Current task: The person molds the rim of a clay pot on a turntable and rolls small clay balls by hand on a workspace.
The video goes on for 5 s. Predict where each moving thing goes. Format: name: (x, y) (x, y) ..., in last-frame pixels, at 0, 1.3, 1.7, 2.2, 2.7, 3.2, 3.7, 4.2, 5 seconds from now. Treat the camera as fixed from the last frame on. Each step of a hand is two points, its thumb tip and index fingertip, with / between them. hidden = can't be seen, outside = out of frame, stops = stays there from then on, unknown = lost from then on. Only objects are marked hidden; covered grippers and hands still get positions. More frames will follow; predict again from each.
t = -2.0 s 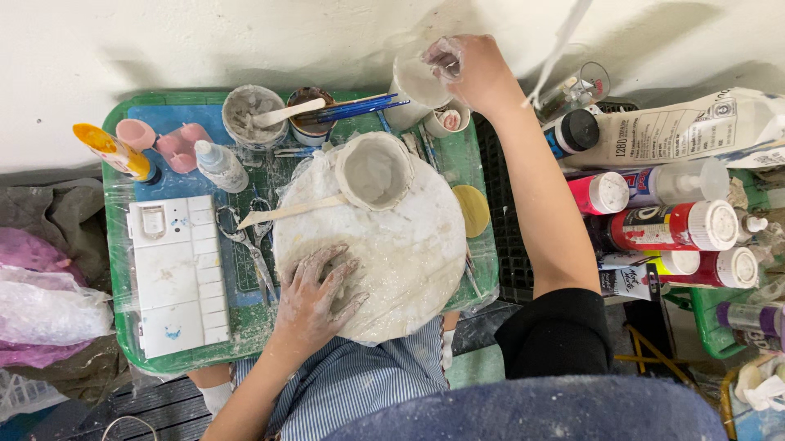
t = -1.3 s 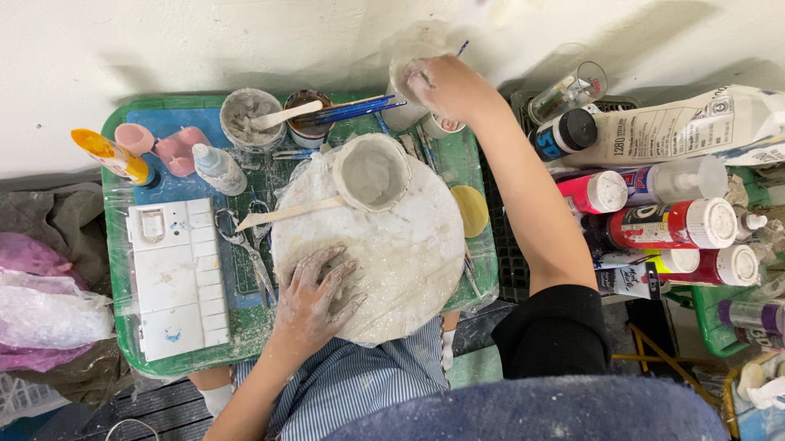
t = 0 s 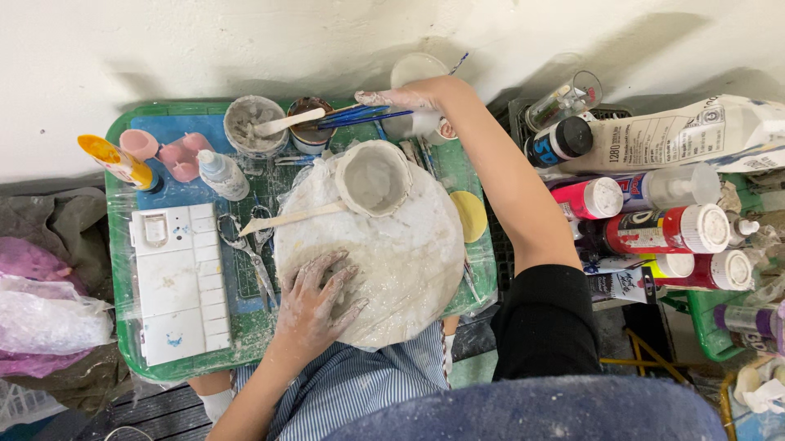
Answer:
clay-stained sponge: hidden hidden hidden (428, 80) (437, 67) (445, 62) (457, 219) (376, 272) (410, 264)
lump of grey clay: hidden hidden hidden hidden hidden hidden (322, 290) (321, 286) (344, 298)
left hand: (358, 307)/(351, 268) (358, 304)/(351, 267) (358, 305)/(352, 268) (358, 306)/(351, 269) (357, 304)/(351, 269) (356, 306)/(351, 270) (331, 313)/(313, 271) (323, 305)/(304, 274) (368, 328)/(360, 290)
right hand: (365, 99)/(390, 105) (374, 102)/(411, 106) (370, 86)/(406, 101) (416, 42)/(415, 58) (420, 81)/(426, 65) (428, 70)/(432, 53) (430, 225)/(446, 212) (368, 290)/(373, 258) (428, 245)/(417, 239)

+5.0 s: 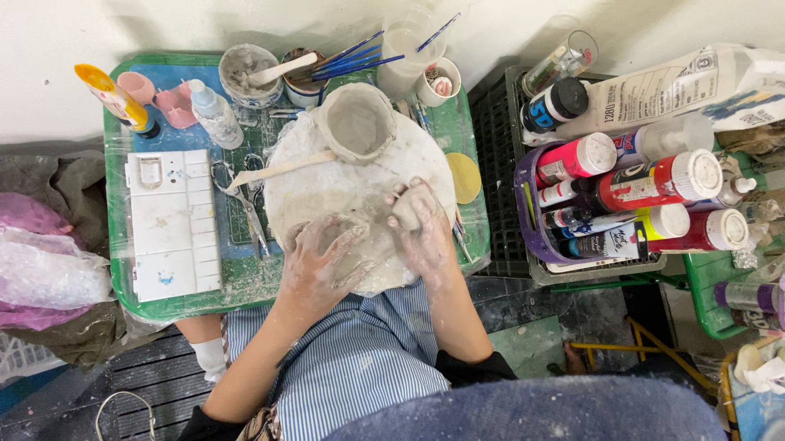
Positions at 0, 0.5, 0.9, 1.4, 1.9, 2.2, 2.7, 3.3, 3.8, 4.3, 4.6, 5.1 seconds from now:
clay-stained sponge: (407, 211) (411, 220) (384, 233) (376, 243) (365, 221) (386, 220) (346, 235) (347, 226) (352, 220) (453, 130) (447, 105) (461, 109)
lump of grey clay: (341, 238) (333, 235) (349, 238) (347, 221) (335, 224) (333, 239) (320, 247) (316, 245) (326, 238) (344, 237) (341, 232) (343, 218)
left hand: (364, 269)/(357, 230) (355, 260)/(348, 225) (363, 268)/(356, 218) (354, 240)/(333, 198) (343, 246)/(330, 209) (346, 256)/(331, 221) (337, 269)/(318, 212) (336, 275)/(308, 215) (345, 267)/(328, 209) (369, 260)/(366, 221) (368, 256)/(367, 213) (366, 247)/(362, 198)
right hand: (425, 191)/(415, 186) (390, 221)/(394, 209) (397, 207)/(383, 222) (367, 234)/(356, 197) (349, 228)/(354, 200) (373, 212)/(377, 199) (323, 267)/(325, 233) (337, 236)/(338, 209) (334, 248)/(349, 205) (444, 126)/(449, 117) (447, 115)/(446, 96) (457, 112)/(460, 100)

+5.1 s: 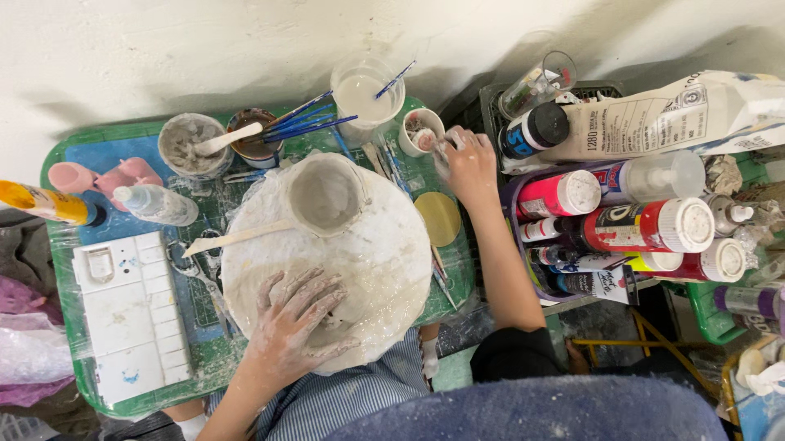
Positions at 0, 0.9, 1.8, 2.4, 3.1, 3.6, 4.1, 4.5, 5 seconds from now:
clay-stained sponge: (444, 157) (358, 292) (381, 290) (377, 299) (335, 317) (384, 304) (379, 324) (306, 321) (319, 347)
lump of grey clay: (321, 316) (339, 299) (341, 300) (352, 332) (273, 347) (286, 336) (307, 339) (372, 325) (351, 356)
small white paper cup: (421, 132) (432, 143) stops
left hand: (350, 342)/(340, 292) (349, 323)/(334, 269) (338, 320)/(326, 286) (364, 348)/(340, 304) (295, 336)/(273, 322) (276, 325)/(291, 313) (281, 313)/(307, 326) (313, 345)/(290, 291) (333, 359)/(310, 315)
right hand: (440, 160)/(441, 148) (346, 322)/(341, 267) (363, 309)/(371, 279) (387, 302)/(376, 267) (330, 336)/(329, 299) (366, 303)/(367, 283) (382, 320)/(376, 328) (354, 324)/(353, 309) (332, 379)/(317, 338)

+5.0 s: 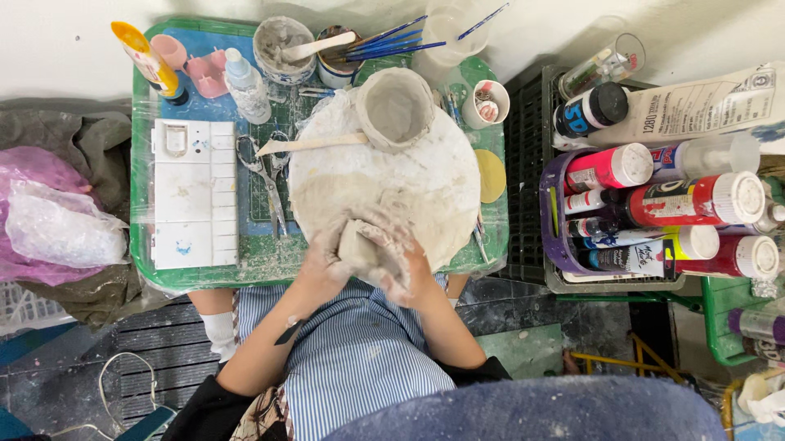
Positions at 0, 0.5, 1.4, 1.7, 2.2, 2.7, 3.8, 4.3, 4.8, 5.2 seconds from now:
clay-stained sponge: (358, 245) (369, 248) (359, 250) (380, 228) (372, 209) (363, 229) (396, 245) (381, 221) (341, 189) (338, 226)
lump of grey clay: (390, 251) (398, 255) (430, 238) (442, 244) (444, 233) (440, 220) (472, 227) (467, 219) (464, 220) (471, 222)
left hand: (369, 259)/(355, 216) (365, 240)/(373, 208) (376, 246)/(381, 220) (399, 245)/(404, 206) (385, 217)/(386, 190) (386, 260)/(389, 228) (405, 253)/(412, 228) (408, 232)/(410, 205) (365, 207)/(369, 179) (373, 240)/(374, 206)
right hand: (369, 268)/(363, 227) (377, 247)/(379, 235) (432, 237)/(427, 230) (473, 206)/(454, 214) (452, 218)/(453, 215) (469, 203)/(446, 204) (520, 233)/(489, 217) (509, 211)/(483, 208) (505, 210)/(479, 210) (511, 211)/(487, 211)

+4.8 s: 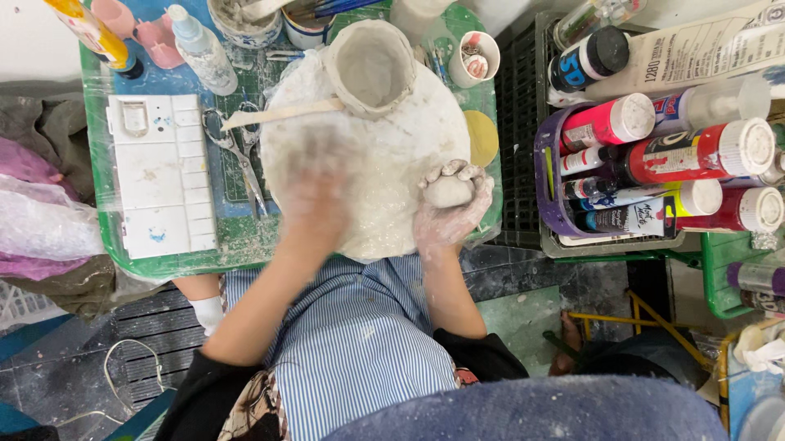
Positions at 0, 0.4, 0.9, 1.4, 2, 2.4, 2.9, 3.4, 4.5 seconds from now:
clay-stained sponge: (315, 165) (315, 205) (346, 220) (354, 228) (328, 227) (363, 232) (360, 232) (373, 242) (345, 218)
lump of grey clay: (448, 192) (455, 194) (457, 187) (452, 186) (450, 181) (446, 183) (455, 173) (451, 170) (446, 171)
left hand: (343, 184)/(346, 152) (353, 218)/(352, 182) (373, 230)/(380, 198) (380, 245)/(382, 215) (363, 239)/(369, 202) (380, 250)/(385, 222) (376, 252)/(388, 221) (374, 263)/(367, 207) (363, 215)/(357, 202)
right hand: (491, 179)/(464, 180) (498, 180)/(471, 181) (492, 181)/(476, 178) (489, 177)/(470, 174) (485, 169)/(468, 168) (482, 167)/(465, 168) (503, 157)/(468, 158) (496, 150)/(464, 151) (489, 154)/(457, 154)

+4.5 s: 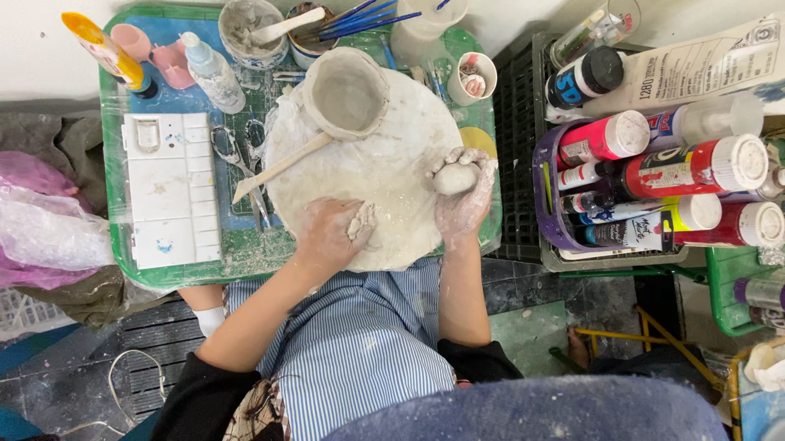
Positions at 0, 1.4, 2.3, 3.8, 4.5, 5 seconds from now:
clay-stained sponge: (357, 225) (394, 247) (362, 217) (423, 212) (390, 216) (375, 221)
lump of grey clay: (455, 179) (410, 211) (191, 234) (140, 197) stops
left hand: (374, 223)/(368, 210) (401, 241)/(393, 187) (219, 230)/(182, 205) (153, 209)/(139, 187) (366, 236)/(373, 214) (374, 256)/(335, 188)
right hand: (497, 162)/(465, 162) (431, 240)/(426, 198) (347, 233)/(351, 201) (410, 212)/(414, 193) (436, 221)/(387, 169) (405, 205)/(388, 181)

